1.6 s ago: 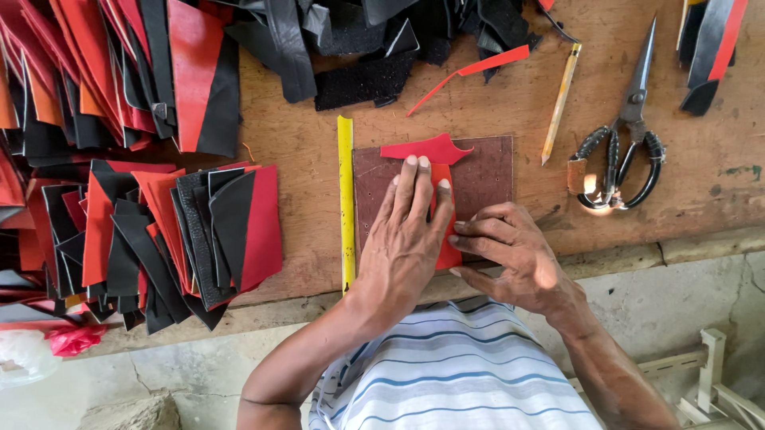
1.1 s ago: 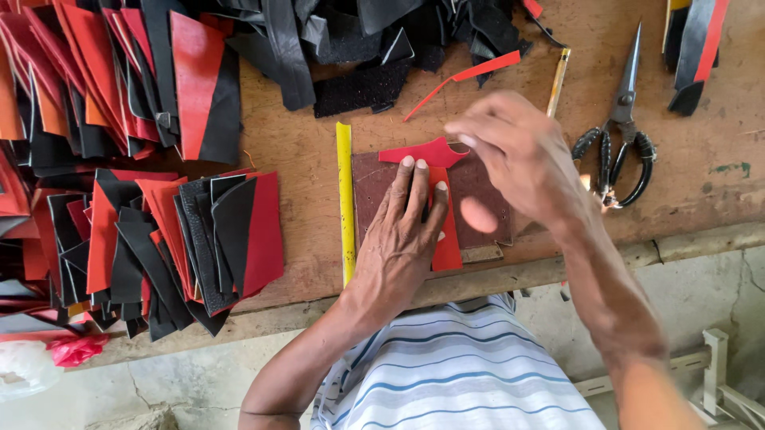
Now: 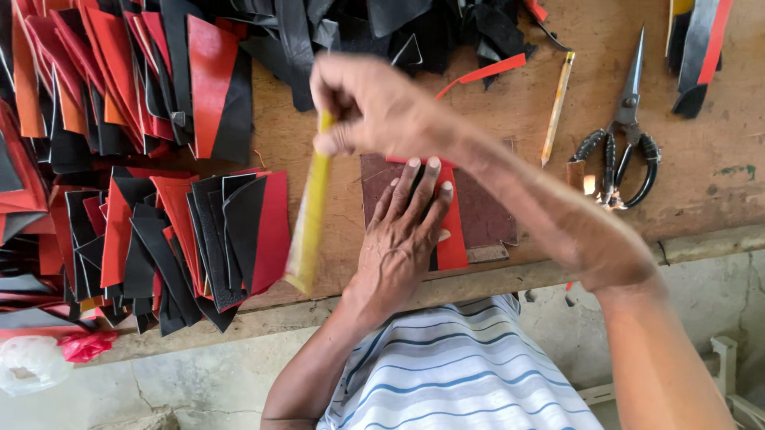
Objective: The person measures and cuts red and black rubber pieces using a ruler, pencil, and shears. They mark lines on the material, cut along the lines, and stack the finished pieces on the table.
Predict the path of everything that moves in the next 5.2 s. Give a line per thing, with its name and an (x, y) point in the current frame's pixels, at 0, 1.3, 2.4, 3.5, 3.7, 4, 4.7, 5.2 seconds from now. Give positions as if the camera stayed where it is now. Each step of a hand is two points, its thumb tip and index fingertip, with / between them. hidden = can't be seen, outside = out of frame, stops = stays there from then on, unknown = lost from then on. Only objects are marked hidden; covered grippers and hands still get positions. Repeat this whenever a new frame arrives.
yellow measuring tape strip: (312, 203) (450, 212) (446, 209) (448, 208) stops
yellow pencil: (557, 109) (557, 109) (557, 109) (557, 109) (557, 109) (557, 109) (542, 153) (505, 149)
left hand: (444, 233)/(447, 186) (426, 225)/(454, 179) (436, 229)/(456, 176) (454, 245)/(458, 176) (458, 246)/(456, 176) (458, 245)/(452, 177) (452, 249)/(451, 176) (451, 246)/(448, 174)
right hand: (312, 147)/(327, 109) (476, 304)/(477, 275) (467, 304)/(473, 282) (468, 304)/(475, 282) (469, 304)/(474, 283) (493, 266)/(501, 258) (501, 170)/(505, 160) (469, 162)/(477, 155)

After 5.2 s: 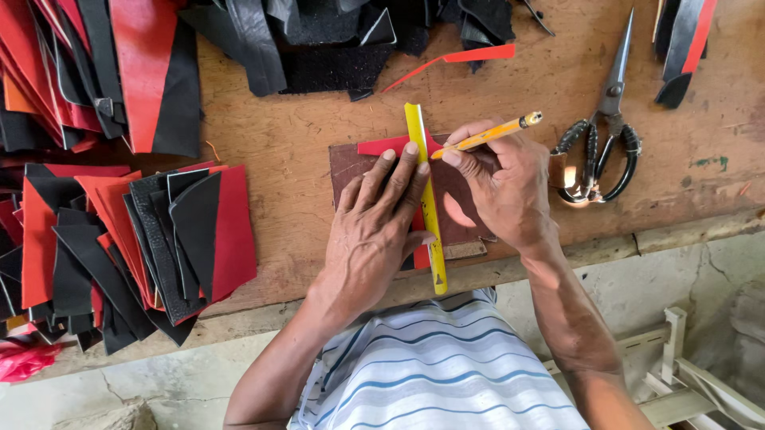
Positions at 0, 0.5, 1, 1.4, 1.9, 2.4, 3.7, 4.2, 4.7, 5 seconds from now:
yellow measuring tape strip: (428, 198) (427, 199) (429, 197) (429, 199) (422, 183) (420, 178) (373, 201) (379, 196) stops
yellow pencil: (486, 136) (487, 113) (519, 167) (528, 144) stops
small crimson rubber piece: (400, 146) (401, 145) (404, 142) (404, 143) (407, 138) (404, 140) (411, 134) stops
black and red rubber panel: (418, 221) (419, 221) (419, 219) (420, 218) (421, 216) (424, 217) (418, 207) stops
left hand: (426, 239)/(423, 161) (427, 239)/(421, 162) (428, 241)/(424, 161) (426, 234)/(425, 162) (418, 225)/(420, 172) (420, 228)/(414, 181) (375, 245)/(370, 150) (384, 242)/(377, 146) stops
right hand: (446, 150)/(455, 140) (444, 124)/(453, 117) (478, 187)/(486, 179) (432, 277)/(471, 237) (462, 242)/(451, 223) (433, 197)/(420, 156) (412, 217)/(398, 157) (408, 218)/(395, 158) stops

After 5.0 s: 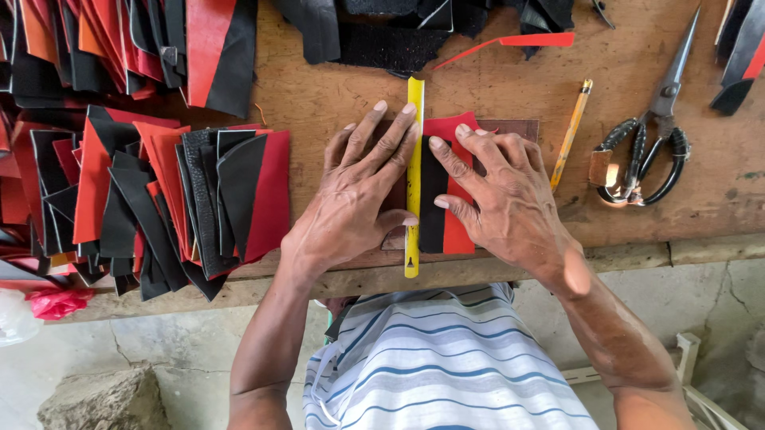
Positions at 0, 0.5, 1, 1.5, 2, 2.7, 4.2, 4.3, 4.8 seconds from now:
yellow measuring tape strip: (414, 178) (415, 172) (415, 174) (414, 173) (414, 172) (412, 181) (386, 182) stops
yellow pencil: (570, 136) (570, 136) (595, 126) (473, 88) (459, 86) (512, 84) stops
black-handled shears: (660, 111) (660, 111) (660, 111) (660, 111) (660, 111) (660, 111) (523, 162) (524, 161) (527, 152)
small crimson rubber piece: (448, 127) (459, 121) (459, 121) (459, 121) (459, 121) (459, 121) (488, 60) stops
left hand: (411, 228)/(416, 127) (412, 221)/(415, 120) (412, 221)/(413, 122) (410, 220)/(415, 117) (411, 221)/(413, 119) (449, 139)/(443, 114) (479, 78)/(487, 91) (479, 80)/(487, 93) (479, 76)/(482, 97)
right hand: (437, 207)/(431, 143) (506, 164)/(544, 123) (538, 142)/(548, 128) (437, 114)/(444, 103) (433, 99)/(437, 90) (626, 179)/(669, 162) (497, 205)/(519, 166) (497, 204)/(517, 169) (522, 193)/(524, 176)

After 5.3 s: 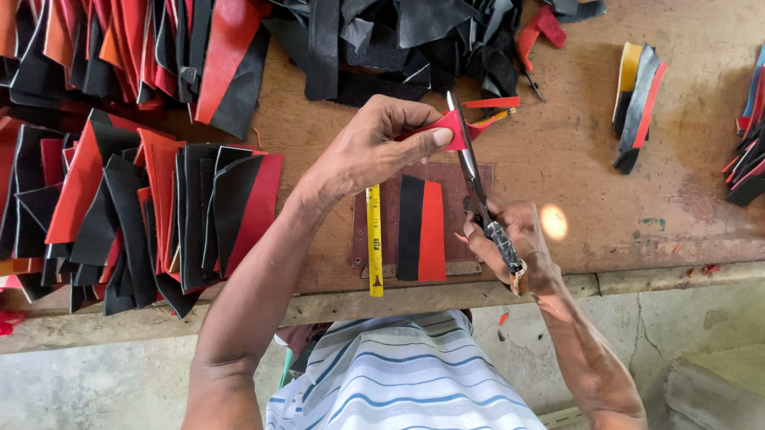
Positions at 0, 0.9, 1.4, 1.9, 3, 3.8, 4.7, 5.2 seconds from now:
black-handled shears: (478, 197) (505, 194) (479, 186) (479, 184) (474, 194) (473, 166) (521, 192) (521, 192)
small crimson rubber piece: (445, 129) (443, 119) (446, 123) (442, 121) (435, 131) (418, 164) (404, 182) (455, 185)
black and red rubber panel: (421, 229) (421, 229) (421, 229) (421, 229) (421, 229) (421, 229) (411, 242) (459, 234)
left hand: (451, 134)/(453, 148) (437, 114)/(423, 98) (450, 123)/(436, 112) (446, 121)/(434, 107) (443, 132)/(431, 117) (407, 161)/(410, 150) (400, 225)/(376, 205) (435, 222)/(423, 193)
right hand: (470, 230)/(471, 229) (481, 235)/(483, 211) (464, 229)/(471, 212) (463, 224)/(471, 217) (462, 223)/(466, 227) (474, 186)/(483, 166) (414, 185)/(427, 175) (465, 200)/(473, 187)

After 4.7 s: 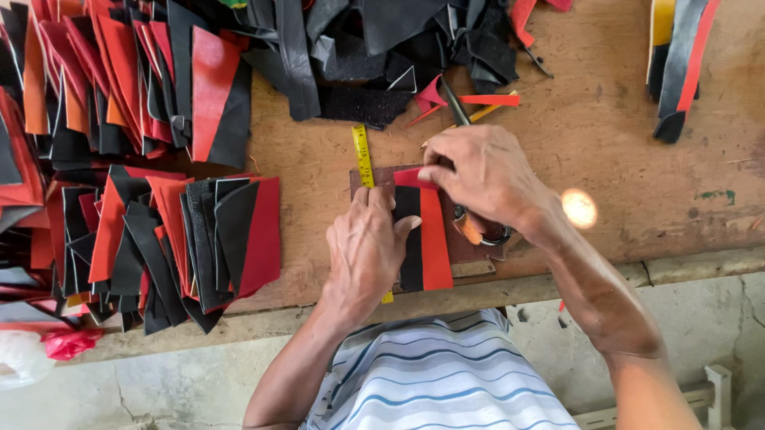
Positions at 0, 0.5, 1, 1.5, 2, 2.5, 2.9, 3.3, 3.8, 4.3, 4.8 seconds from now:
small crimson rubber piece: (414, 178) (463, 177) (741, 208) (646, 213) (655, 182) (635, 168) (625, 165) (638, 160) (637, 125) stops
black and red rubber panel: (423, 239) (465, 230) (678, 209) (675, 146) (670, 137) (640, 128) (629, 123) (621, 117) (638, 69) stops
left hand: (414, 222)/(387, 204) (442, 218)/(428, 188) (630, 204)/(633, 164) (662, 122)/(681, 100) (657, 124)/(694, 77) (639, 108)/(652, 66) (626, 101)/(644, 57) (637, 95)/(656, 50) (661, 100)/(692, 50) (545, 184)/(568, 132) (512, 198)/(531, 151)
right hand: (421, 180)/(436, 168) (470, 192)/(480, 176) (716, 228)/(732, 238) (654, 221)/(660, 210) (646, 190)/(691, 144) (632, 177)/(660, 128) (616, 174)/(646, 125) (643, 157)/(653, 153) (699, 127)/(704, 122) (646, 162)/(692, 108) (620, 146)/(679, 100)

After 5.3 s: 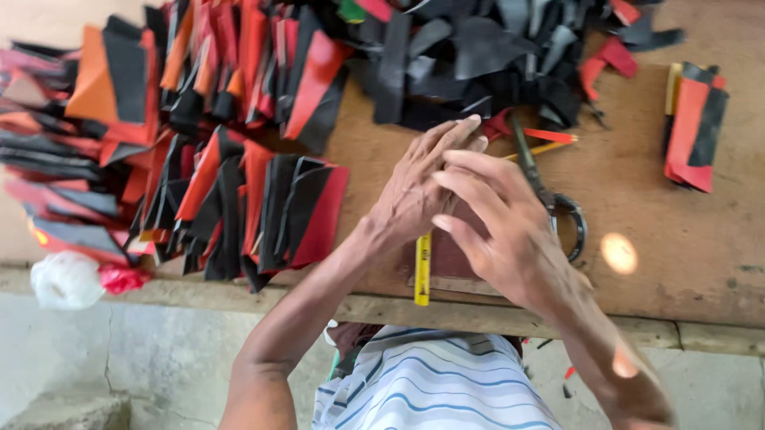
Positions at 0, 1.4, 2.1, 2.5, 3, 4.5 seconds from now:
black-handled shears: (539, 191) (539, 191) (546, 185) (564, 178) stops
wide red and black rubber panel: (317, 92) (392, 71) (454, 203) (458, 218) (464, 230) (470, 239)
left hand: (466, 181)/(481, 138) (424, 196)/(442, 138) (427, 173)/(415, 148) (443, 205)/(460, 150) (434, 202)/(455, 143) (441, 273)/(458, 216)
right hand: (440, 220)/(440, 172) (440, 32)/(437, 9) (509, 254)/(526, 210) (512, 255)/(538, 213) (480, 287)/(490, 253) (482, 282)/(495, 256)

